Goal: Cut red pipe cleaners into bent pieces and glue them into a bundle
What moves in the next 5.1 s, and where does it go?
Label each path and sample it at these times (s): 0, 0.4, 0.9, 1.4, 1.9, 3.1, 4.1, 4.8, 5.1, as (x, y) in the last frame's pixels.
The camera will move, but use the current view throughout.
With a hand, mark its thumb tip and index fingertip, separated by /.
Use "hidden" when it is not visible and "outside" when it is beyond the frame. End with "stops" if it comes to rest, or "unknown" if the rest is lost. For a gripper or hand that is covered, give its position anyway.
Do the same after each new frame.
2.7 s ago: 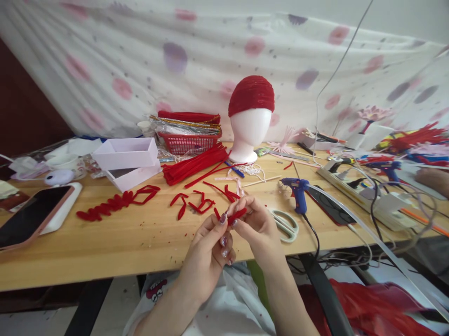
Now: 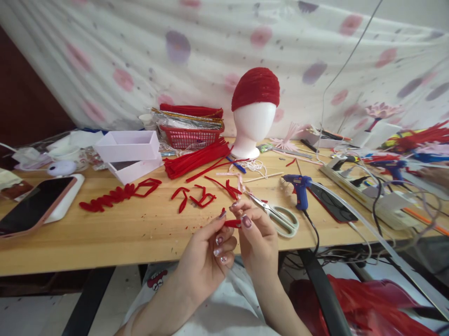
white-handled scissors: (275, 215) (275, 215) (275, 215) (275, 215) (272, 211) (245, 238) (243, 236) (245, 238) (250, 234)
bent red pipe cleaner piece: (232, 223) (230, 216) (227, 215) (226, 215) (212, 210) (209, 188) (211, 189) (214, 189) (210, 186)
left hand: (222, 219)/(221, 227) (217, 213)/(218, 223) (216, 213)/(212, 227) (228, 211)/(221, 215) (211, 205)/(210, 210) (215, 181)/(213, 186) (224, 185)/(216, 190) (220, 188)/(218, 190) (214, 180)/(213, 182)
right hand: (241, 216)/(241, 226) (244, 210)/(221, 210) (253, 208)/(244, 212) (242, 210)/(235, 218) (274, 216)/(274, 212) (239, 261)/(245, 237) (239, 252)/(249, 239) (235, 257)/(250, 240) (242, 253)/(253, 236)

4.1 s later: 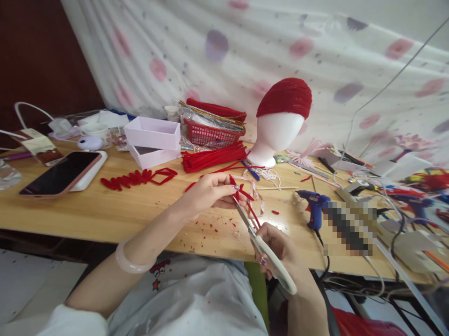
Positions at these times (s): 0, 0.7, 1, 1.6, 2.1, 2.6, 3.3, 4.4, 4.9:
white-handled scissors: (258, 243) (260, 246) (265, 242) (263, 235) (256, 234) (256, 234) (271, 230) (286, 218) (285, 224)
bent red pipe cleaner piece: (234, 189) (235, 190) (232, 186) (246, 190) (248, 193) (247, 194) (236, 189) (187, 190) (189, 191)
left hand: (248, 188)/(239, 191) (241, 190)/(240, 192) (237, 182)/(236, 184) (255, 187)/(244, 191) (251, 190)/(240, 200) (248, 193)/(237, 202) (239, 188)/(230, 194) (179, 188)/(181, 193) (172, 182)/(172, 184)
right hand: (252, 258)/(259, 247) (245, 262)/(261, 248) (254, 260)/(264, 245) (263, 251)/(258, 237) (249, 240)/(246, 231) (235, 238)/(247, 232) (261, 231)/(261, 231) (274, 218)/(284, 221) (266, 222)/(277, 223)

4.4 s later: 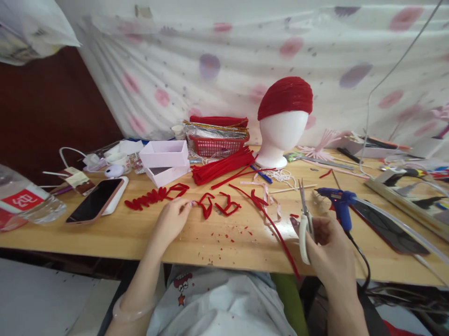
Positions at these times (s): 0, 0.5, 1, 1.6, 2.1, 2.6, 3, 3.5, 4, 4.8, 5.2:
bent red pipe cleaner piece: (177, 195) (182, 194) (226, 223) (240, 247) (237, 237) (232, 240) (225, 235) (236, 232) (232, 237) (250, 237) (248, 243)
left hand: (191, 202)/(194, 207) (184, 197)/(185, 198) (222, 218)/(222, 229) (231, 232)/(236, 241) (240, 232)/(238, 235) (233, 226)/(228, 245) (226, 220)/(220, 238) (233, 228)/(231, 241) (232, 226)/(231, 233) (248, 236)/(242, 253) (251, 241)/(239, 255)
right hand: (291, 222)/(305, 225) (281, 229)/(295, 228) (303, 230)/(308, 226) (248, 238)/(247, 260) (247, 236)/(248, 254) (235, 249)/(239, 261) (230, 255)/(233, 253) (242, 244)/(242, 251) (238, 246)/(237, 248) (268, 232)/(250, 244) (250, 242)/(252, 249)

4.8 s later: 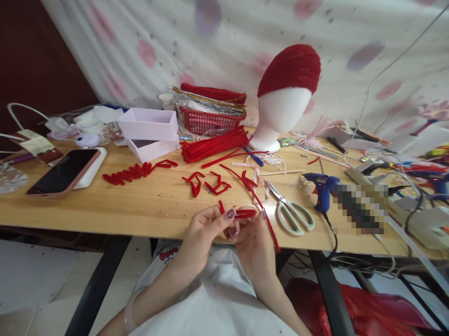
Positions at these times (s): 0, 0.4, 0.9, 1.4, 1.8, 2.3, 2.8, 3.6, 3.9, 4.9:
bent red pipe cleaner piece: (240, 214) (237, 220) (241, 216) (243, 219) (237, 217) (225, 209) (226, 209) (228, 212) stops
left hand: (237, 213)/(230, 229) (240, 218)/(227, 231) (238, 214)/(229, 228) (238, 213)/(232, 220) (230, 211)/(223, 215) (217, 203)/(207, 209) (216, 204)/(208, 209) (222, 204)/(213, 208) stops
right hand: (258, 210)/(239, 221) (239, 219)/(240, 226) (246, 216)/(235, 221) (268, 210)/(257, 230) (266, 210)/(261, 219) (275, 211)/(274, 221) (256, 217)/(256, 220) (256, 229)/(249, 227) (254, 229)/(249, 229) (261, 228)/(251, 233)

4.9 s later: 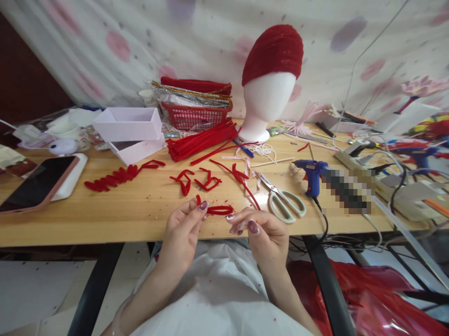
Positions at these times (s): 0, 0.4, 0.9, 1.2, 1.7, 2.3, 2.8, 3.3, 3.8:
bent red pipe cleaner piece: (217, 210) (218, 210) (218, 210) (217, 210) (219, 212) (216, 222) (213, 215) (210, 211) (211, 209)
left hand: (209, 203)/(201, 207) (210, 203)/(201, 206) (210, 203)/(202, 206) (210, 202)/(201, 207) (214, 205)/(205, 212) (211, 213)/(205, 211) (206, 206)/(200, 207) (196, 208)/(194, 201) (207, 203)/(209, 198)
right hand: (248, 222)/(238, 227) (250, 223)/(238, 231) (246, 226)/(236, 235) (252, 222)/(236, 232) (234, 209)/(226, 219) (203, 232)/(204, 226) (227, 215)/(225, 222) (221, 217)/(221, 222) (222, 215)/(221, 225)

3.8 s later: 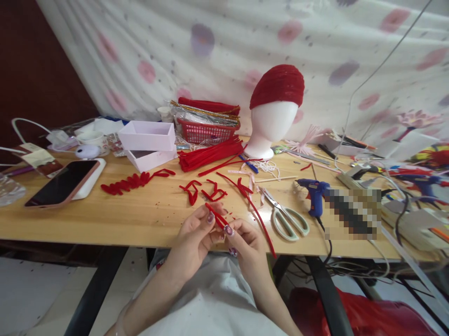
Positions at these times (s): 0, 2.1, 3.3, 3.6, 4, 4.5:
white-handled scissors: (281, 215) (251, 231) (241, 232) stops
bent red pipe cleaner piece: (219, 219) (220, 195) (221, 189) (220, 187) (219, 188) (225, 190)
left hand: (217, 213)/(217, 208) (218, 188)/(214, 191) (222, 181)/(219, 186) (221, 178)/(216, 185) (224, 177)/(213, 183) (229, 180)/(219, 186)
right hand: (229, 226)/(226, 236) (252, 240)/(240, 221) (233, 244)/(239, 238) (234, 241)/(240, 238) (237, 249)/(240, 236) (236, 246)/(242, 237)

